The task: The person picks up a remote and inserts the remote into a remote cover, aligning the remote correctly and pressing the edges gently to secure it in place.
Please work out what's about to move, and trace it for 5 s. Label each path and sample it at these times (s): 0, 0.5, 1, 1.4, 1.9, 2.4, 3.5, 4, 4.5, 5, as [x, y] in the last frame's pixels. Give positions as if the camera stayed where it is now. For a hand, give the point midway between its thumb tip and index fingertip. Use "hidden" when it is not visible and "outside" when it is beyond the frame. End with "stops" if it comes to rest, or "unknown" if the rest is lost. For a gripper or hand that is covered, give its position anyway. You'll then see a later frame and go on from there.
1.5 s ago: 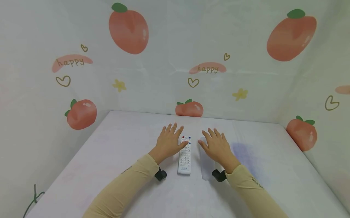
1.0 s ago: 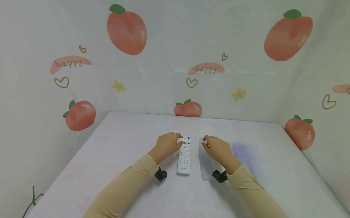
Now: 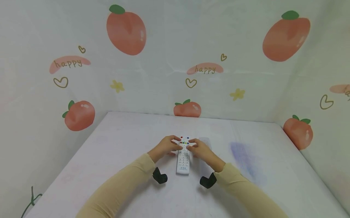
white remote control: [183, 156] [184, 155] [184, 153] [185, 147] [186, 145] [187, 137] [190, 143] [189, 146] [188, 148] [188, 149]
left hand: [180, 145] [182, 149] [182, 147] [182, 140] [183, 139] stops
right hand: [186, 145] [185, 150] [185, 149] [188, 143] [189, 146] [191, 138] [193, 133] [191, 138] [190, 141] [191, 141]

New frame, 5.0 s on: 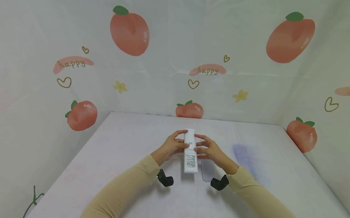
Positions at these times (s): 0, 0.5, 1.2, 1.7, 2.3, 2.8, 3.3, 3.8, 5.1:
white remote control: [190, 150] [190, 148] [189, 148] [189, 147] [191, 139] [193, 131] [194, 132] [195, 132] [198, 137]
left hand: [187, 139] [185, 137] [185, 137] [183, 136] [184, 133] [184, 127] [187, 131] [189, 130] [192, 131]
right hand: [193, 142] [204, 138] [209, 144] [210, 145] [211, 145] [211, 145] [212, 145] [212, 145] [209, 146]

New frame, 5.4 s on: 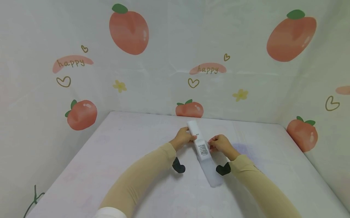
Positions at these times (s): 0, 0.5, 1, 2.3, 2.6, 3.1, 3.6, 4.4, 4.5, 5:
white remote control: [199, 140] [198, 138] [197, 135] [204, 125] [205, 127] [201, 132] [195, 127] [197, 129] [198, 130] [203, 129]
translucent remote cover: [208, 165] [207, 164] [207, 161] [203, 153] [197, 154] [198, 158] [197, 153] [199, 154] [199, 155] [202, 153]
right hand: [208, 144] [204, 144] [201, 144] [204, 129] [203, 132] [200, 136] [202, 139] [202, 128] [200, 130] [204, 130]

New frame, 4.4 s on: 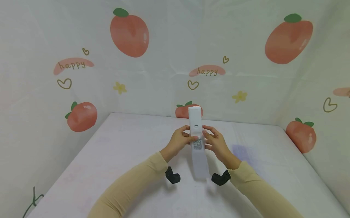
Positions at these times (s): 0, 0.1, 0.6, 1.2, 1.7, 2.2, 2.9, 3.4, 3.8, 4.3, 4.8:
white remote control: [196, 130] [197, 131] [203, 131] [198, 135] [195, 129] [198, 133] [203, 131] [198, 135] [199, 135] [196, 134] [200, 137]

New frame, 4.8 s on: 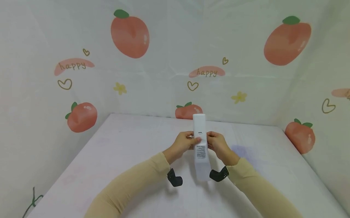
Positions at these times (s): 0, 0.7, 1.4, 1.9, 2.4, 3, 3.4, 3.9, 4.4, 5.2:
white remote control: [200, 137] [203, 134] [197, 138] [194, 133] [197, 140] [198, 140] [200, 140] [193, 142] [197, 141] [197, 141]
translucent remote cover: [202, 157] [202, 152] [196, 156] [196, 151] [199, 157] [197, 157] [198, 156] [192, 158] [197, 158] [199, 156]
left hand: [200, 138] [192, 133] [191, 134] [194, 133] [196, 140] [197, 142] [192, 138] [187, 137] [193, 138] [195, 140]
right hand: [203, 135] [202, 131] [197, 134] [201, 130] [200, 137] [198, 135] [200, 136] [193, 139] [196, 137] [202, 138]

